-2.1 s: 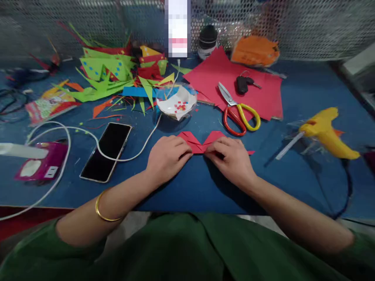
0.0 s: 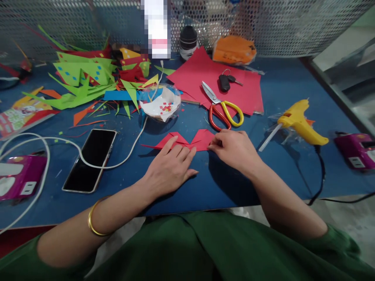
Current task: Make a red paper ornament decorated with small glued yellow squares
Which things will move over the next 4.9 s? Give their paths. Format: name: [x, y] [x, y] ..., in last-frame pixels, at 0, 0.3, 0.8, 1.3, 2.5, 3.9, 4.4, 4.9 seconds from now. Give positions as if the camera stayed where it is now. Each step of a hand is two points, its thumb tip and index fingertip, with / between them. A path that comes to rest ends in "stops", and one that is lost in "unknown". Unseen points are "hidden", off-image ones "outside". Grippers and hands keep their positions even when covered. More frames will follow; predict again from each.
left hand: [197, 170]/[196, 150] [198, 172]/[196, 149] [199, 174]/[196, 150] [197, 170]/[197, 149] [181, 150]/[179, 152] [144, 147]/[145, 147] [192, 174]/[183, 151] [157, 171]/[148, 150]
right hand: [212, 145]/[214, 149] [224, 142]/[223, 145] [231, 141]/[224, 134] [196, 170]/[200, 149] [190, 172]/[189, 151] stops

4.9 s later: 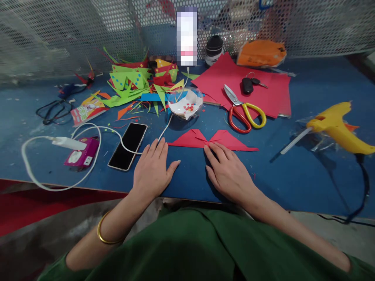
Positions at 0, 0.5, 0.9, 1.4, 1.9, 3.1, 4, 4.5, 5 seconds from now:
left hand: [177, 159]/[171, 141] [194, 152]/[199, 149] [198, 147]/[199, 148] [202, 144]/[200, 144] [204, 141]/[197, 144] [209, 154]/[209, 143] [215, 163]/[214, 143] stops
right hand: [207, 165]/[205, 147] [213, 161]/[210, 147] [217, 148]/[213, 148] [213, 143]/[212, 146] [213, 141]/[215, 145] [215, 140]/[214, 144] [242, 142]/[241, 145] [258, 139]/[253, 133] [220, 159]/[224, 143]

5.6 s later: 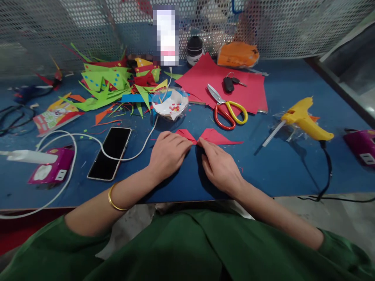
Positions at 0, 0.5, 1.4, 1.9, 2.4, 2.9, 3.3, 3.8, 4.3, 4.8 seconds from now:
left hand: [192, 147]/[193, 146] [188, 140]/[184, 144] [167, 140]/[164, 146] [164, 140]/[166, 138] [185, 157]/[187, 142] [159, 157]/[157, 144] [190, 163]/[190, 144] [203, 164]/[196, 144] [177, 160]/[169, 143] [178, 149]/[179, 142]
right hand: [202, 155]/[196, 139] [194, 158]/[192, 141] [192, 160]/[190, 143] [193, 159]/[189, 143] [193, 159]/[189, 143] [193, 160]/[190, 144] [192, 160]/[190, 143] [222, 153]/[226, 138] [213, 156]/[213, 142] [244, 148]/[243, 133]

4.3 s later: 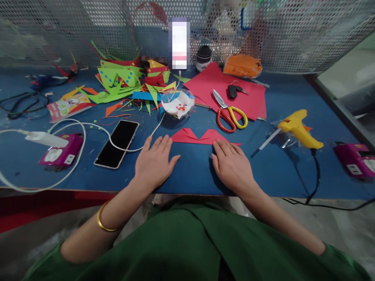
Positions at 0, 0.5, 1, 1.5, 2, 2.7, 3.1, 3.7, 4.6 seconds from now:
yellow hot glue gun: [298, 127] [298, 127] [298, 125] [315, 120] [234, 148] [227, 149] [224, 150] [223, 150] [228, 149]
left hand: [179, 155]/[173, 139] [182, 145]/[182, 138] [191, 142]/[189, 143] [190, 144]/[191, 146] stops
right hand: [213, 154]/[214, 142] [243, 149]/[243, 135] [291, 135]/[300, 132] [287, 133]/[285, 123] [225, 155]/[223, 161] [219, 155]/[221, 161] [217, 155]/[221, 161] [218, 155]/[223, 161] [223, 154]/[228, 162]

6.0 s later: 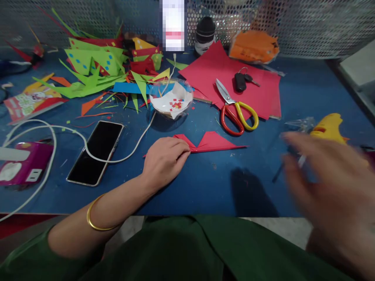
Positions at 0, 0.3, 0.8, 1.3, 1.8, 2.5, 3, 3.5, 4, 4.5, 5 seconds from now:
folded red paper ornament: [196, 147] [196, 146] [196, 147] [196, 146] [196, 146] [196, 145] [198, 146] [197, 144] [202, 141] [206, 147] [203, 140]
left hand: [189, 151]/[190, 152] [189, 150]/[190, 152] [190, 153]/[194, 151] [189, 161]/[192, 154] [183, 164]/[188, 151] [170, 166]/[180, 152] [197, 172]/[197, 151] [210, 174]/[204, 150] [207, 149]/[204, 137] [216, 148]/[214, 135] [217, 124]/[216, 121]
right hand: [258, 169]/[248, 147] [211, 164]/[199, 152] [210, 165]/[198, 150] [207, 164]/[196, 150] [209, 162]/[198, 148] [238, 154]/[231, 141] [237, 154]/[231, 141] [237, 154]/[231, 141] [237, 154]/[230, 143] [234, 146]/[229, 136] [230, 151]/[228, 151]

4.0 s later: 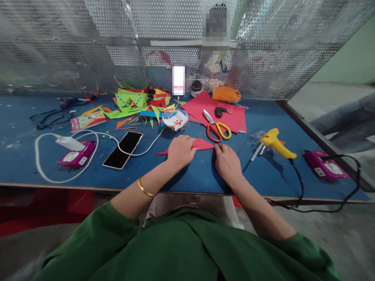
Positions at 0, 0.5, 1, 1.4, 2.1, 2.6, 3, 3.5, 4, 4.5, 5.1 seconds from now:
folded red paper ornament: [195, 145] [198, 150] [194, 143] [205, 128] [198, 124] [197, 141] [190, 142] [189, 142] [187, 141] stops
yellow hot glue gun: [274, 141] [274, 141] [274, 141] [274, 141] [274, 141] [273, 139] [284, 144] [199, 161] [187, 161] stops
left hand: [197, 148]/[195, 142] [204, 151]/[203, 142] [201, 131]/[201, 130] [216, 134]/[213, 144] [201, 130]/[200, 135] [194, 149]/[195, 142] [176, 158]/[176, 151] [170, 159]/[173, 158] [166, 160]/[169, 160] stops
right hand: [218, 154]/[215, 148] [216, 148]/[213, 143] [212, 149]/[211, 150] [222, 145]/[220, 146] [230, 140]/[226, 147] [276, 151]/[275, 145] [267, 147]/[265, 150] [191, 165]/[192, 175] [181, 167]/[185, 175] [181, 166]/[185, 176] [182, 165]/[184, 173]

